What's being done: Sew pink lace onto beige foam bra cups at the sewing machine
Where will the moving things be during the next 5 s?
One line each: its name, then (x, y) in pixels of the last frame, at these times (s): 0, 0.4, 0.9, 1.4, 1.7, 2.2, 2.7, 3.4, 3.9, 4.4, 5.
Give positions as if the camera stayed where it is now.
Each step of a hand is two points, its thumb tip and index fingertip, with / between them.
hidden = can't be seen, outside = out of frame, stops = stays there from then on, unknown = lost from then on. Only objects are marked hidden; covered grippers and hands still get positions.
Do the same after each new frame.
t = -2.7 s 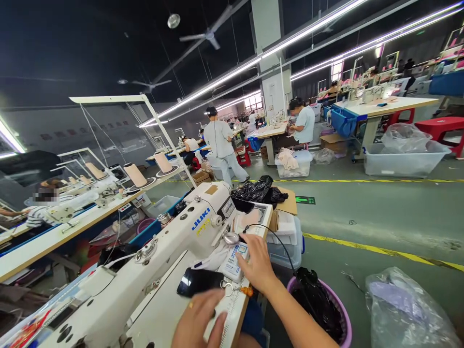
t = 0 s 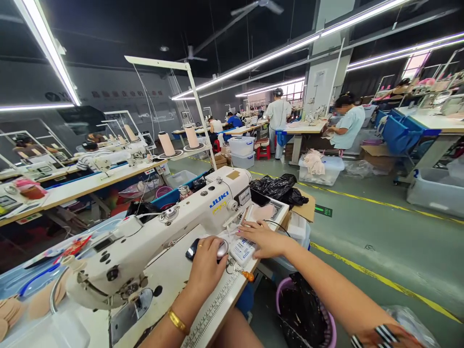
white power bank with black cable: (243, 249) (258, 245) (291, 260) (254, 311) outside outside outside outside outside outside outside
small round silver metal piece: (220, 248) (225, 248) (230, 245) (234, 242) stops
left hand: (222, 254)/(224, 245) (227, 253)/(229, 244) (244, 247)/(247, 236) outside outside outside outside outside outside outside outside
right hand: (257, 256)/(237, 236) (264, 257)/(254, 236) (301, 255)/(279, 242) (268, 303)/(242, 285) outside/(209, 335) unknown

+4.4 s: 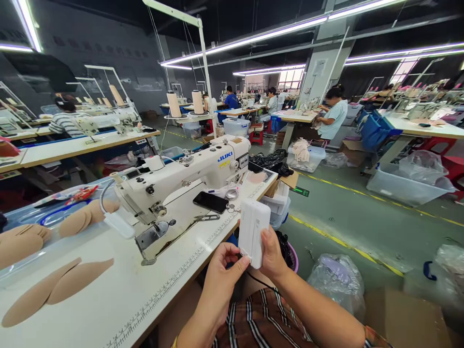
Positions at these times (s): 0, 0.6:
left hand: (250, 255)/(240, 252) (250, 254)/(247, 244)

